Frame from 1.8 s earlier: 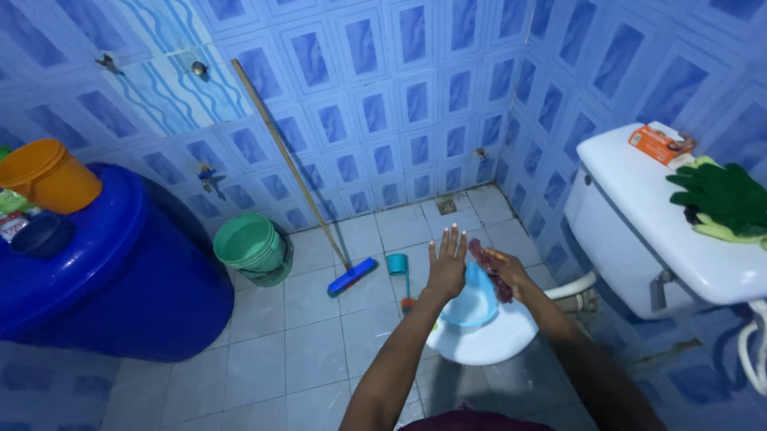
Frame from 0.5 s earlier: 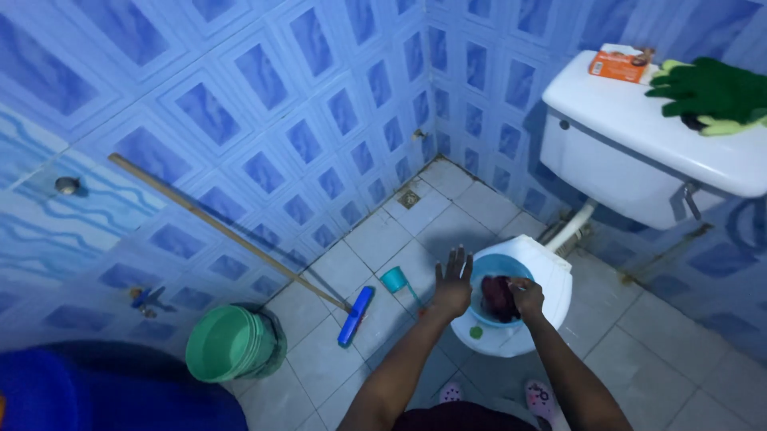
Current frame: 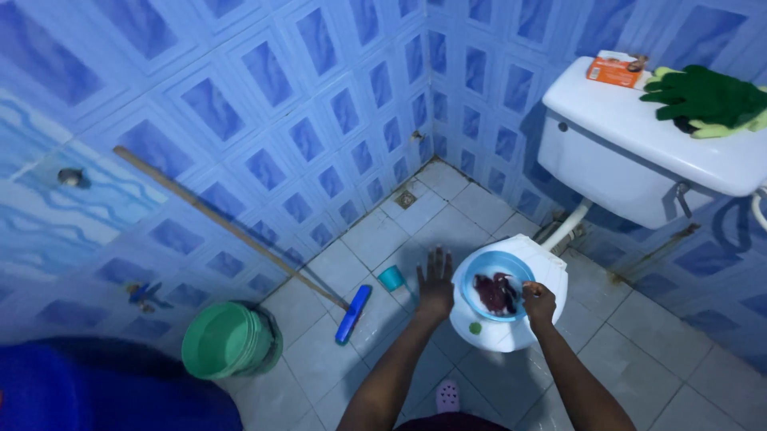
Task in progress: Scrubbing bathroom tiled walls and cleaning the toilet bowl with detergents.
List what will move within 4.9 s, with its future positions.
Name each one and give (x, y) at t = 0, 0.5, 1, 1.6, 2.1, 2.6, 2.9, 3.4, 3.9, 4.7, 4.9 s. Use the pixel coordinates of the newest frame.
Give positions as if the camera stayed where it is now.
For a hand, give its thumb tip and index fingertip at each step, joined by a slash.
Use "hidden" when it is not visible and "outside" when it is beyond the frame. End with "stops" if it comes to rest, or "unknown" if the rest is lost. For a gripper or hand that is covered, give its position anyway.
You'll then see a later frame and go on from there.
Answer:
teal toilet brush holder: (391, 278) (391, 278) (391, 278) (391, 278) (391, 278) (391, 278) (391, 278) (394, 285) (397, 288) (404, 288) (343, 302)
left hand: (454, 286)/(448, 253) (382, 319)/(375, 287) (354, 312)/(344, 283) (334, 300)/(325, 269) (350, 295)/(341, 268) (358, 298)/(349, 276) (364, 304)/(354, 284) (374, 292)/(365, 274) (374, 291)/(361, 272) stops
right hand: (525, 285)/(524, 285) (488, 296)/(490, 289) (442, 291)/(448, 284) (411, 288)/(415, 279) (401, 279)/(403, 270) (394, 271)/(393, 262) (390, 274)/(389, 265) (388, 276)/(384, 269) (391, 279)/(391, 275) (402, 303)/(405, 307) (404, 304)/(405, 307)

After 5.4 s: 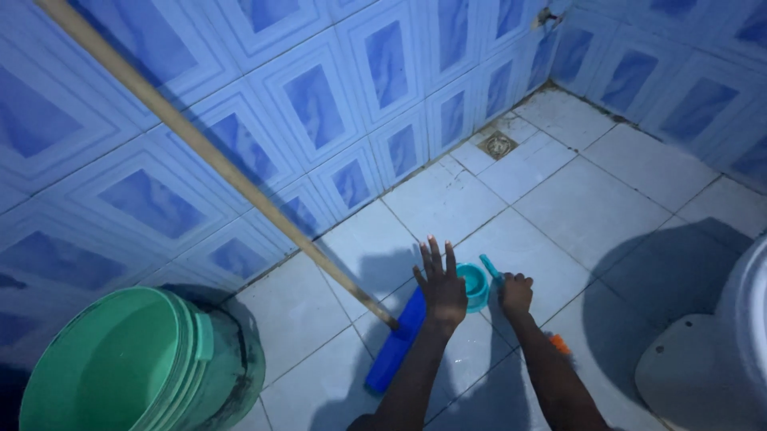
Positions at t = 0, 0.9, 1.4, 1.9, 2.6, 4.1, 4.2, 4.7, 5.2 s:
teal toilet brush holder: (473, 287) (473, 287) (473, 287) (473, 287) (473, 287) (495, 240) (489, 223) (478, 197) (517, 201)
teal and orange toilet brush: (523, 299) (551, 271) (531, 259) (508, 274) (521, 292) (548, 291) (537, 278) (507, 262) (589, 300)
left hand: (467, 280)/(447, 241) (472, 277)/(452, 240) (471, 273)/(449, 239) (471, 272)/(451, 240) (477, 274)/(460, 241) (464, 270)/(445, 238) (463, 270)/(446, 238) (471, 223)/(466, 187) (531, 224)/(523, 173)
right hand: (503, 287)/(506, 276) (543, 254)/(546, 255) (524, 228)/(527, 229) (496, 254)/(501, 257) (494, 244)/(496, 227) (566, 300)/(560, 309) (554, 296)/(548, 303) (513, 310)/(509, 322) (548, 359)/(546, 368)

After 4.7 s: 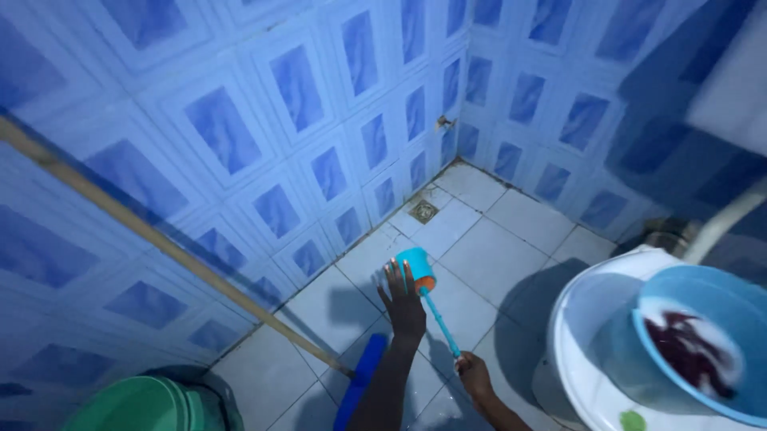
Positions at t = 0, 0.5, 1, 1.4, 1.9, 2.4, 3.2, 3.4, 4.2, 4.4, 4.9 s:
teal toilet brush holder: (415, 267) (430, 285) (509, 340) (611, 422) outside outside outside outside outside outside outside
teal and orange toilet brush: (440, 321) (467, 358) outside outside outside outside outside outside outside outside outside
left hand: (412, 288)/(404, 261) (453, 289)/(441, 254) (562, 343)/(554, 285) (692, 430)/(706, 356) outside outside outside outside outside outside outside
right hand: (460, 354)/(458, 366) (488, 394)/(488, 402) outside outside outside outside outside outside outside outside outside

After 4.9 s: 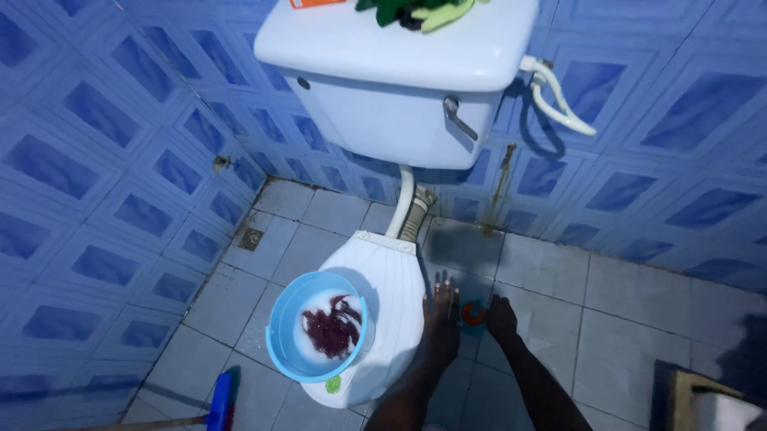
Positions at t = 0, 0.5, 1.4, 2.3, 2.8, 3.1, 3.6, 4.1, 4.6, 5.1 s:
dark green glove: (401, 8) (401, 8) (401, 8) (401, 8) (401, 8) (401, 8) (401, 8) (401, 8) outside outside
left hand: (459, 319)/(455, 287) (474, 287)/(475, 247) (410, 258)/(405, 193) (361, 321)/(320, 264) (352, 213)/(317, 143) (375, 140)/(349, 55) (468, 23)/outside outside outside outside
right hand: (484, 308)/(494, 293) (527, 300)/(531, 282) (552, 289)/(555, 267) (526, 254)/(530, 244) (544, 149)/(544, 133) (535, 74)/(539, 49) outside outside outside outside

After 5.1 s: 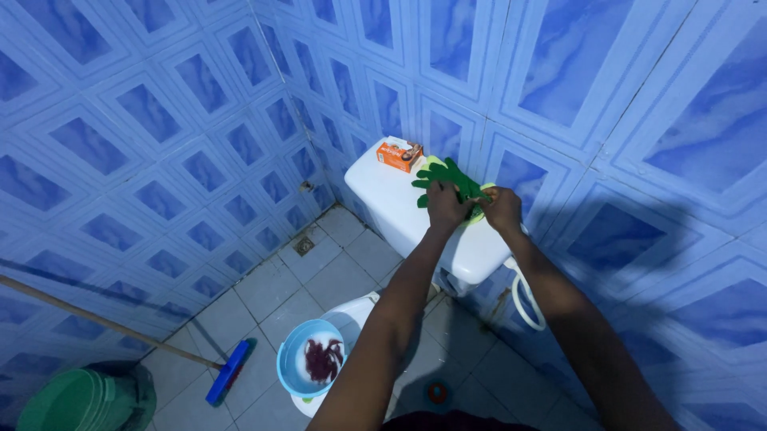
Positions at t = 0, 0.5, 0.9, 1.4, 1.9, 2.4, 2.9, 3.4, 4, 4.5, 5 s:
dark green glove: (443, 178) (431, 171) (399, 173) (419, 179) (411, 186) (407, 183) (417, 188) (410, 176) (392, 201) (396, 192) (391, 181)
dark green glove: (475, 193) (472, 189) (456, 177) (440, 193) (426, 189) (420, 185) hidden hidden hidden hidden hidden
light green glove: (478, 213) (478, 213) (478, 213) (478, 213) (464, 209) (463, 196) (431, 202) (418, 210) (406, 211) (412, 204) (403, 218)
light green glove: hidden (435, 182) (435, 182) (435, 182) (435, 182) (435, 182) (435, 182) (435, 182) (442, 181) (426, 164) (402, 203)
left hand: (471, 198)/(454, 186) (414, 152)/(412, 154) (378, 155)/(382, 158) (417, 170)/(410, 160) (400, 171)/(394, 159) (395, 169)/(388, 156) (417, 170)/(420, 160) (415, 191)/(406, 174) (399, 189)/(387, 174) (404, 181)/(389, 169) (401, 181)/(385, 176)
right hand: (477, 198)/(482, 190) (493, 178)/(495, 176) (466, 154)/(468, 151) (443, 160)/(434, 149) (483, 212)/(484, 193) (486, 181)/(484, 169) (421, 179)/(415, 168) (433, 167)/(431, 157) (468, 205)/(463, 188) (450, 149)/(451, 151) (425, 179)/(415, 174)

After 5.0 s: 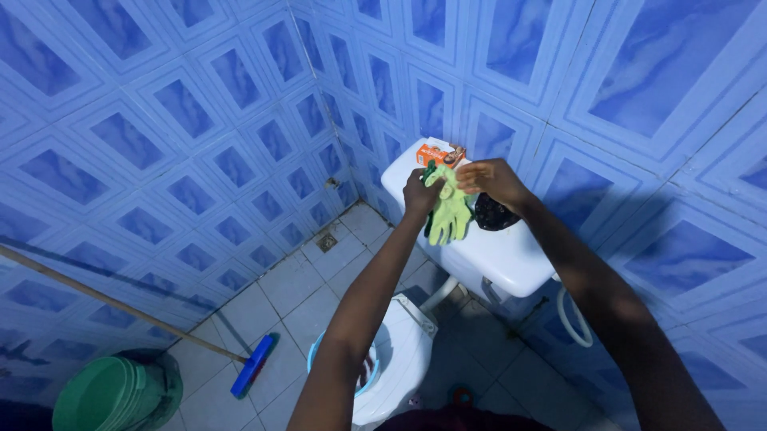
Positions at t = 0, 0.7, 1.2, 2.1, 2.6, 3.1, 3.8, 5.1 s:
dark green glove: (429, 177) (385, 188) (372, 195) (368, 198) (364, 200) (372, 201) (292, 231) outside
light green glove: (443, 215) (402, 222) (394, 230) (388, 233) (384, 234) (394, 238) (320, 268) outside
light green glove: (453, 201) (410, 212) (401, 221) (396, 226) (392, 226) (400, 230) (320, 263) outside
crumpled black plastic bag: (495, 212) (489, 213) (480, 217) (461, 222) (489, 208) (482, 222) (394, 253) outside
left hand: (445, 178)/(426, 172) (398, 191)/(382, 186) (388, 199)/(372, 196) (383, 202)/(367, 199) (378, 203)/(362, 199) (386, 205)/(370, 201) (308, 233)/(295, 230) outside
right hand: (472, 177)/(461, 171) (488, 213)/(487, 189) (486, 212)/(481, 197) (464, 231)/(466, 211) (488, 195)/(488, 188) (479, 206)/(479, 202) (407, 232)/(404, 220) outside/(60, 420)

